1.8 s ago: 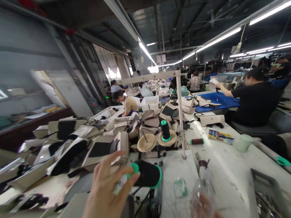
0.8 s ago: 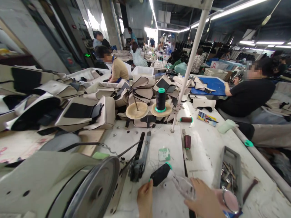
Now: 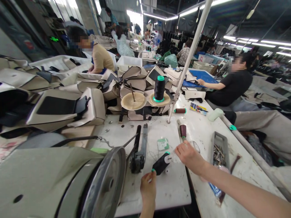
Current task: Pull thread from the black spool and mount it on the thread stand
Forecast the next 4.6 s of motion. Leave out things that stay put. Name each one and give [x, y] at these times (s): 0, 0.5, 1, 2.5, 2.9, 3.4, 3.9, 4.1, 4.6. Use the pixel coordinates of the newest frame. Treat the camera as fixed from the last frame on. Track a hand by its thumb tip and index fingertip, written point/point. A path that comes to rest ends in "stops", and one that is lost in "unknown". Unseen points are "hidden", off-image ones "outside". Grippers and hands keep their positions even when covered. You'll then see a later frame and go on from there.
clear plastic bottle: [183, 153] [187, 146] [188, 144] [183, 146] [181, 147] [181, 144] [178, 149] [176, 150] [175, 151]
right hand: [181, 153]/[178, 149] [186, 145]/[184, 144] [186, 145]/[183, 144] [183, 145]/[180, 144] [181, 145]/[178, 143] [181, 142]/[178, 141] [178, 146]/[175, 144] [175, 149]/[172, 146] [176, 147]/[172, 147]

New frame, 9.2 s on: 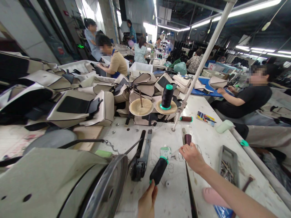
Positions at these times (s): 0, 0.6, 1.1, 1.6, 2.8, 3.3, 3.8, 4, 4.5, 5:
clear plastic bottle: [185, 153] [184, 154] [184, 152] [181, 151] [173, 165] [173, 161] [177, 154] [178, 151] [179, 151] [174, 164]
left hand: [155, 182]/[152, 183] [153, 180]/[152, 183] [152, 180]/[150, 183] [151, 181]/[148, 183] [151, 182]/[150, 184] [151, 182]/[149, 185] [150, 185]/[146, 186] [149, 185]/[145, 186] [150, 183]/[149, 186] [153, 181]/[151, 187]
right hand: [186, 152]/[182, 150] [183, 153]/[180, 150] [183, 151]/[180, 150] [182, 148]/[179, 147] [176, 161]/[171, 159] [175, 157]/[172, 155] [178, 154]/[174, 152] [176, 150]/[174, 150] [178, 149]/[175, 149] [180, 161]/[174, 158]

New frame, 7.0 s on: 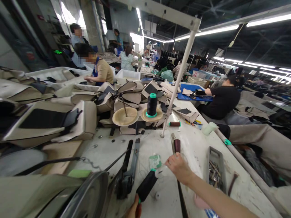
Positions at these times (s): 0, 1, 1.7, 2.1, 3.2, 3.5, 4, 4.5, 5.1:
black thread spool with green core: [147, 185] [148, 190] [147, 190] [146, 189] [146, 188] [144, 190] [144, 191] [145, 191] [146, 192]
clear plastic bottle: [173, 166] [171, 168] [170, 170] [169, 170] [169, 165] [167, 165] [169, 165] [172, 163] [167, 166]
left hand: [139, 196]/[136, 200] [140, 201]/[138, 207] [139, 200]/[138, 209] [139, 200]/[139, 209] [138, 202]/[136, 208] stops
right hand: [170, 164]/[168, 163] [172, 166]/[169, 166] [170, 168]/[166, 167] [170, 170]/[166, 168] [167, 164]/[164, 164] [167, 166]/[163, 165] [168, 164]/[165, 164] [171, 161]/[168, 161] [167, 166]/[163, 165]

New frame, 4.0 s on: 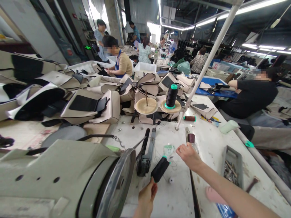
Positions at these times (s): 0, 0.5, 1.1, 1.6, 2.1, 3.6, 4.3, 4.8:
clear plastic bottle: [184, 153] [187, 151] [183, 153] [184, 153] [179, 160] [181, 150] [182, 150] [183, 150]

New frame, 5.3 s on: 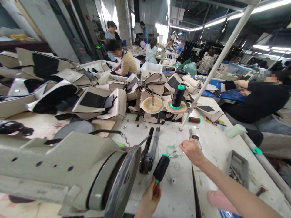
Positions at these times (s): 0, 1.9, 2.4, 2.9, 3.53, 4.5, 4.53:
black thread spool with green core: [161, 168] [161, 172] [164, 177] [163, 168] [159, 167] hidden hidden
clear plastic bottle: [186, 148] [183, 163] [182, 163] [184, 159] [176, 157] [174, 154] [175, 151]
left hand: [156, 179]/[154, 182] [154, 182]/[149, 178] [157, 190]/[155, 182] [159, 180]/[158, 182] [155, 178]/[156, 183] unknown
right hand: [186, 147]/[183, 147] [185, 161]/[181, 159] [186, 162]/[181, 159] [185, 157]/[181, 156] [175, 155]/[173, 154] [172, 153]/[170, 153] [173, 151]/[171, 151]

